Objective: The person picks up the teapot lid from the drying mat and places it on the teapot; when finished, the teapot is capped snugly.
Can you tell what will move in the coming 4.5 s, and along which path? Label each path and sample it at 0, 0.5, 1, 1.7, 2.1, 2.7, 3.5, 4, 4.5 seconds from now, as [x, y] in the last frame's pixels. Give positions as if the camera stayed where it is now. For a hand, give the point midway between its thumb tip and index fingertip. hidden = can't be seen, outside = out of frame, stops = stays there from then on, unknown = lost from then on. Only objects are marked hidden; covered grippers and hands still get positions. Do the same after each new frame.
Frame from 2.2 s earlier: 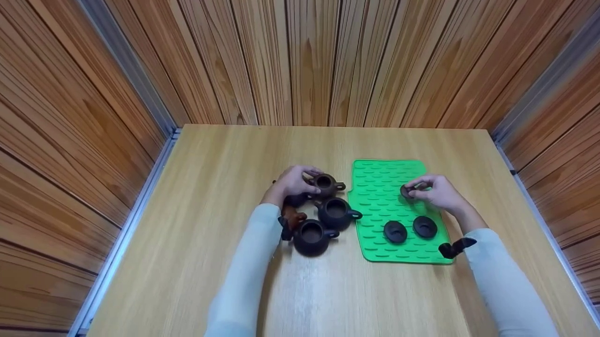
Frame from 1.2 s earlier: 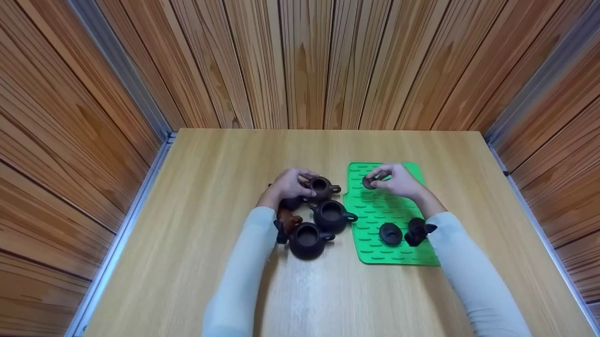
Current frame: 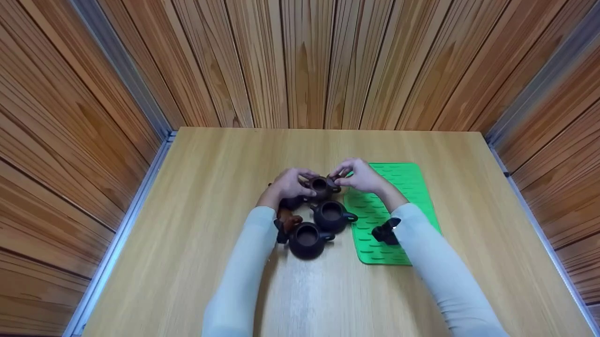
small brown teapot lid: [333, 182] [324, 180] [321, 179] [319, 183] stops
right hand: [337, 181] [329, 179] [326, 177] [324, 182] stops

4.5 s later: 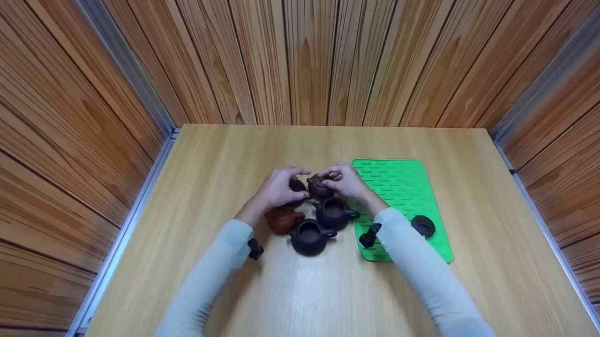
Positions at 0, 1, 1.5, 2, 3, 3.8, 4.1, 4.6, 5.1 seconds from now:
left hand: [313, 183] [325, 203] [333, 206] stops
right hand: [326, 180] [327, 178] [329, 179] [340, 180] [376, 194] [415, 219] [425, 227] stops

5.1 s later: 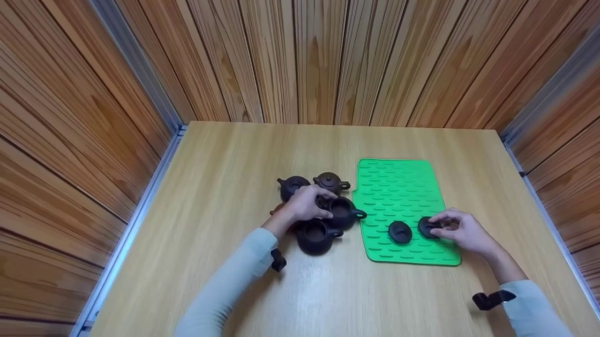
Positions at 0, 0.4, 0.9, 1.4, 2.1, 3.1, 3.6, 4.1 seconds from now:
black teapot lid: [430, 227] [429, 228] [429, 227] [429, 223] [414, 214] [376, 206] [357, 204] [346, 202]
right hand: [434, 226] [435, 228] [435, 227] [434, 223] [418, 214] [381, 208] [363, 205] [351, 203]

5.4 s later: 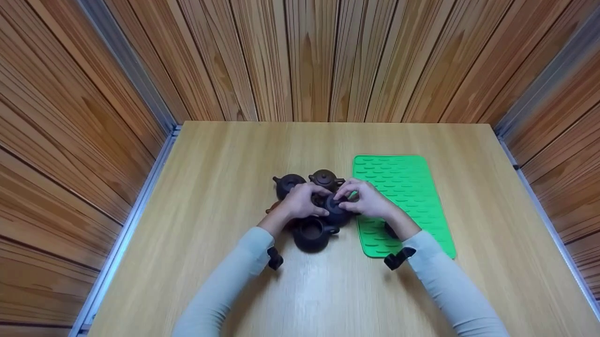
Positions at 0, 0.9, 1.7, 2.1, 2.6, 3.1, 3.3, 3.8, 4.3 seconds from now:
left hand: [334, 205] [334, 204] [317, 202] [305, 213] [302, 230] [306, 233] stops

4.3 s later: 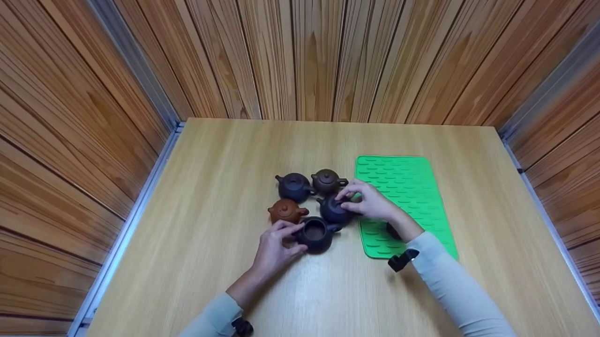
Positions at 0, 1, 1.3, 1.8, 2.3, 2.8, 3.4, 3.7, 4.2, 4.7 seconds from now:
black teapot lid: [393, 230] [393, 230] [393, 230] [393, 230] [398, 228] [398, 228] [392, 227] [384, 227] [372, 226] [361, 218]
right hand: [343, 204] [373, 208] [385, 216] [397, 224] [400, 230] [400, 230] [394, 227] [387, 227] [374, 226] [363, 220]

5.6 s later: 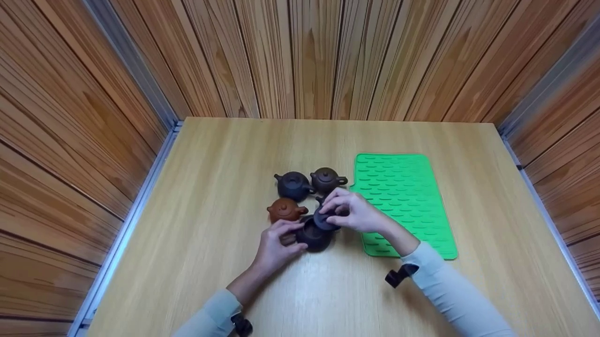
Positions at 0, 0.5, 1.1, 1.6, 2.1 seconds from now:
black teapot lid: [326, 218] [317, 224] stops
right hand: [328, 218] [320, 223] stops

